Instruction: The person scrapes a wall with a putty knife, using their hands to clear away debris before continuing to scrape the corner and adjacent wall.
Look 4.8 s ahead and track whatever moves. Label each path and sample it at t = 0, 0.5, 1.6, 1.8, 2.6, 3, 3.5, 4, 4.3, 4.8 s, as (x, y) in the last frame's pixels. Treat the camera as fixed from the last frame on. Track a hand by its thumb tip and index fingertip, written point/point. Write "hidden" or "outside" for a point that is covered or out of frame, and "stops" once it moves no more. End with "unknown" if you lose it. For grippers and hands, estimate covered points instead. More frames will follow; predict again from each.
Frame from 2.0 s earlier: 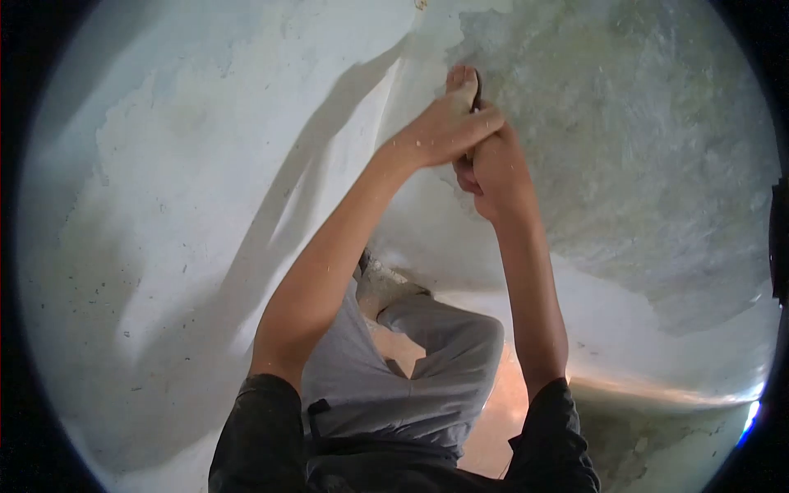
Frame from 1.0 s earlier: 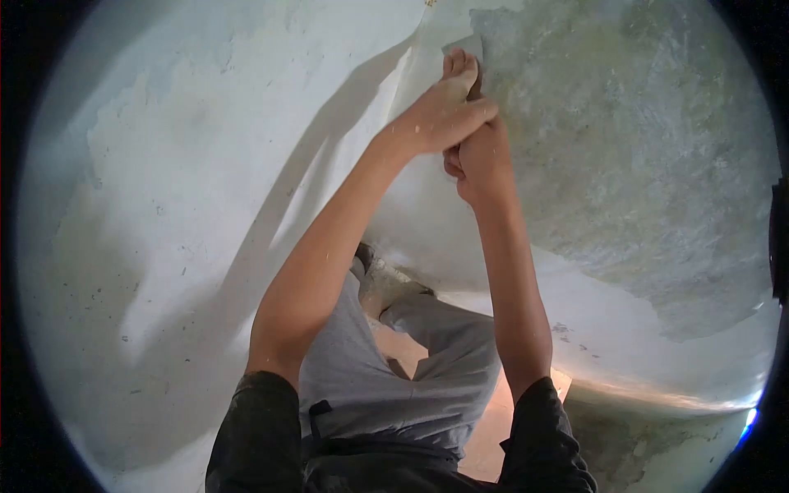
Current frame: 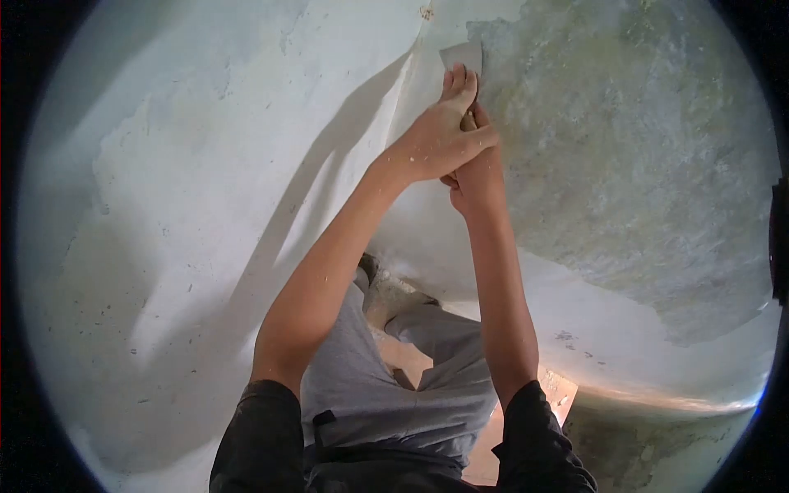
putty knife with yellow handle: (472, 104) (473, 101) (476, 74) (474, 78) (481, 71) (475, 78) (476, 74) (423, 233) (403, 340) (409, 308)
left hand: (498, 131)/(462, 84) (496, 132)/(470, 73) (482, 109)/(458, 58) (472, 104)/(461, 61) (486, 95)/(469, 61) (483, 102)/(472, 54) (484, 98)/(472, 49) (436, 246)/(423, 206) (439, 322)/(422, 296) (419, 311)/(406, 308)
right hand: (457, 117)/(453, 102) (460, 102)/(452, 84) (461, 103)/(451, 87) (457, 105)/(445, 81) (465, 97)/(450, 91) (454, 102)/(445, 107) (448, 83)/(441, 93) (420, 237)/(414, 254) (402, 343)/(399, 352) (411, 319)/(404, 321)

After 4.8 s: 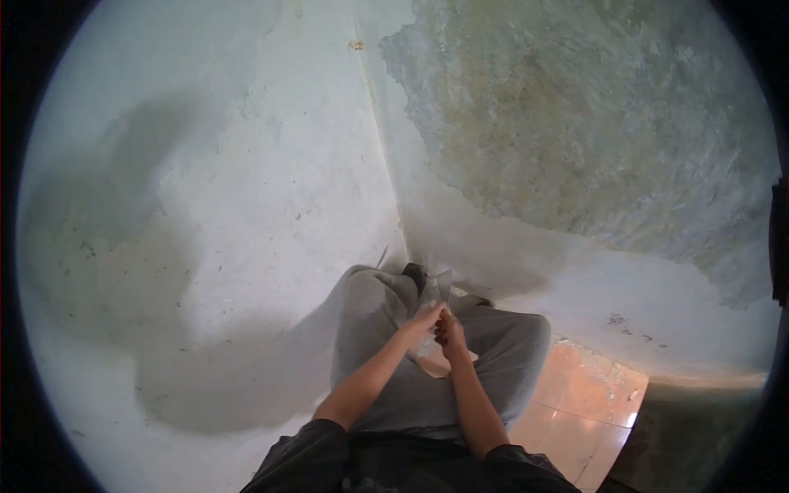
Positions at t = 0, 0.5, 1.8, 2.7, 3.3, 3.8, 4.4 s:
putty knife with yellow handle: (440, 302) (449, 298) hidden hidden (591, 356) (425, 98) (394, 76)
left hand: (446, 302)/(440, 303) (455, 298)/(448, 294) (351, 376)/(360, 376) (356, 366)/(358, 362) (398, 273)/(394, 245) (417, 127)/(411, 72) (401, 86)/(393, 42)
right hand: (443, 311)/(437, 315) (456, 306)/(445, 304) (527, 402)/(521, 415) (506, 375)/(492, 379) (586, 373)/(564, 362) (427, 113)/(413, 127) (393, 88)/(378, 108)

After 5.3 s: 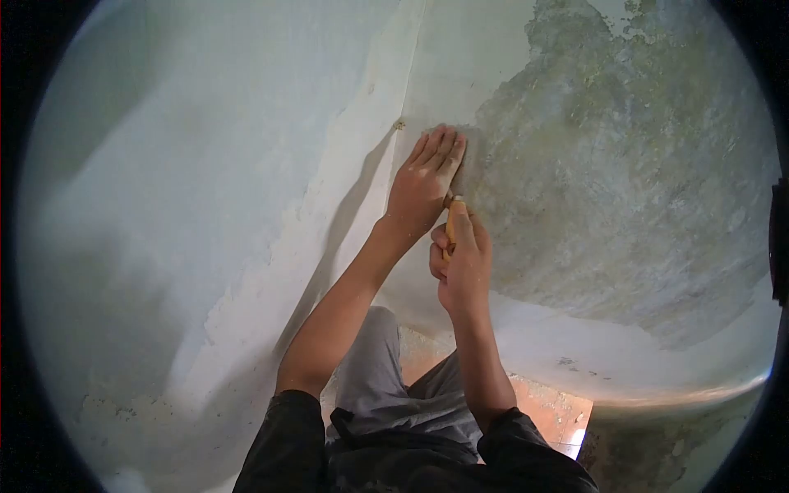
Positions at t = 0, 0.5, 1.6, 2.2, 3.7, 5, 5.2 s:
putty knife with yellow handle: (457, 185) (481, 189) (480, 179) (479, 179) (435, 178) (460, 189) (463, 195)
left hand: (447, 173)/(462, 132) (472, 181)/(481, 149) (475, 167)/(483, 137) (471, 168)/(482, 135) (430, 166)/(444, 139) (413, 195)/(422, 164) (427, 177)/(436, 178)
right hand: (463, 202)/(442, 202) (484, 209)/(483, 185) (480, 196)/(485, 171) (479, 200)/(482, 178) (432, 195)/(425, 175) (464, 205)/(457, 194) (476, 211)/(449, 219)

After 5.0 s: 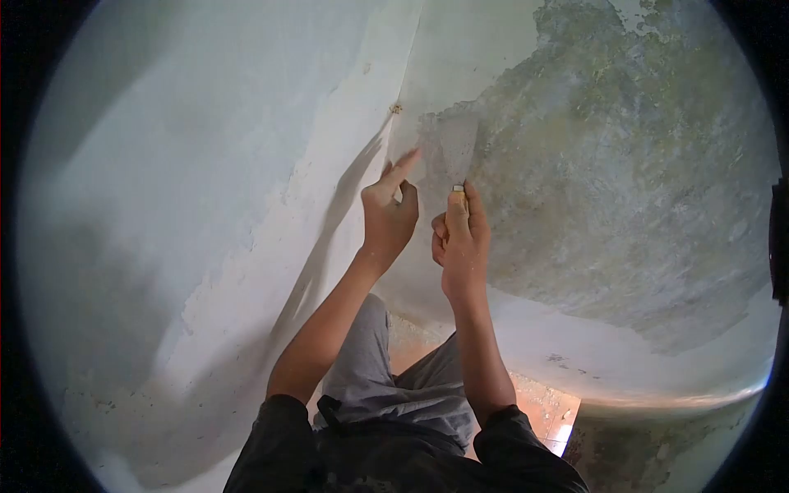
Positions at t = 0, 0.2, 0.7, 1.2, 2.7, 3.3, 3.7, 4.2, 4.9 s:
putty knife with yellow handle: (457, 176) (460, 183) (451, 177) (452, 175) (463, 166) (470, 156) (467, 164) (465, 161) (480, 155)
left hand: (408, 181)/(419, 149) (423, 163)/(433, 164) (446, 130)/(465, 152) (450, 127)/(470, 152) (463, 117)/(481, 142) (465, 107)/(485, 129) (471, 109)/(485, 127) (461, 111)/(485, 133) (468, 120)/(490, 130)
right hand: (460, 193)/(454, 182) (473, 200)/(444, 208) (459, 192)/(433, 205) (458, 189)/(436, 206) (474, 179)/(447, 192) (479, 167)/(457, 182) (473, 174)/(451, 189) (471, 173)/(448, 187) (496, 165)/(469, 181)

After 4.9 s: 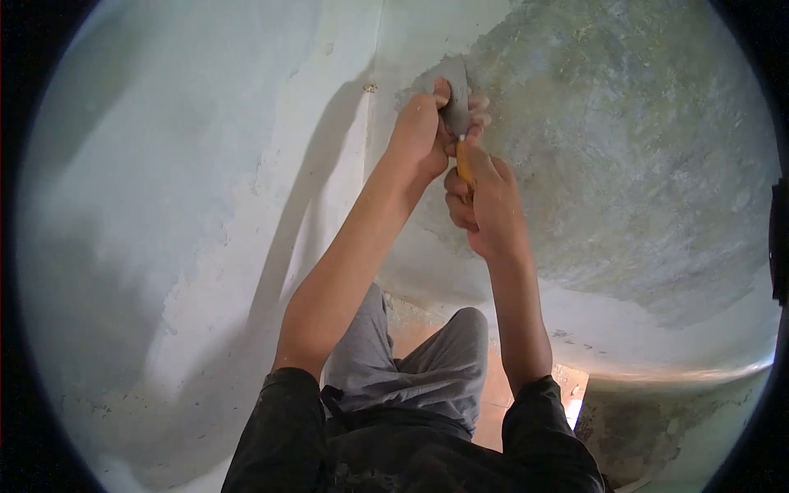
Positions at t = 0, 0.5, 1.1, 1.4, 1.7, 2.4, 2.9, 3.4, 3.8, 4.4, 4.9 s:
putty knife with yellow handle: (460, 127) (450, 124) (445, 135) (431, 154) (421, 152) (421, 140) (422, 140) (435, 136) (439, 134) stops
left hand: (445, 93)/(470, 101) (440, 92)/(461, 91) (433, 93)/(449, 106) (428, 106)/(440, 128) (420, 99)/(430, 122) (418, 99)/(430, 113) (419, 100)/(430, 118) (426, 89)/(442, 112) (433, 90)/(445, 107) (435, 89)/(447, 98) (435, 89)/(445, 93)
right hand: (476, 136)/(449, 156) (464, 135)/(451, 163) (452, 149)/(433, 173) (435, 165)/(414, 189) (427, 162)/(403, 186) (428, 150)/(407, 176) (428, 147)/(408, 175) (444, 145)/(423, 174) (447, 139)/(426, 169) (450, 143)/(430, 177) (448, 145)/(432, 170)

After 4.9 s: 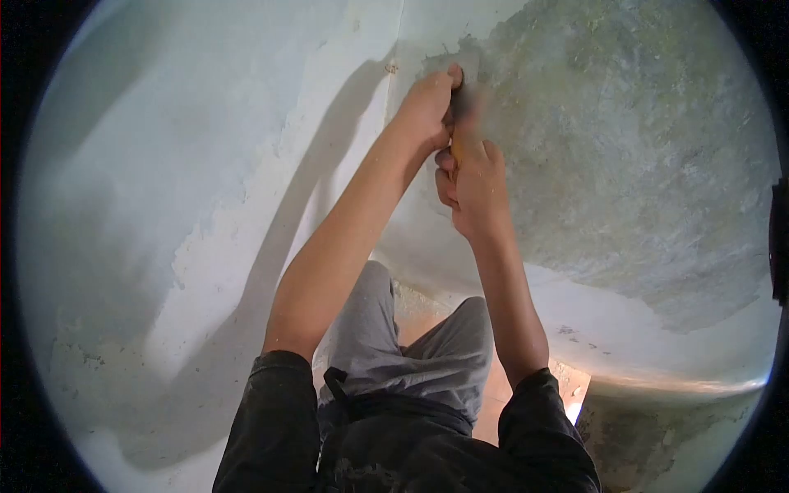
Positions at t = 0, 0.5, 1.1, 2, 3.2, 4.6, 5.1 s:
putty knife with yellow handle: (460, 112) (475, 113) (475, 113) (472, 97) (473, 108) (504, 337) (497, 337)
left hand: (454, 71)/(464, 75) (465, 69)/(478, 85) (466, 65)/(482, 82) (462, 58)/(481, 73) (464, 65)/(487, 86) (501, 303)/(507, 307) (497, 304)/(506, 313)
right hand: (465, 121)/(449, 144) (484, 122)/(463, 145) (487, 119)/(463, 140) (478, 100)/(459, 114) (487, 117)/(470, 137) (516, 358)/(496, 351) (505, 358)/(488, 350)

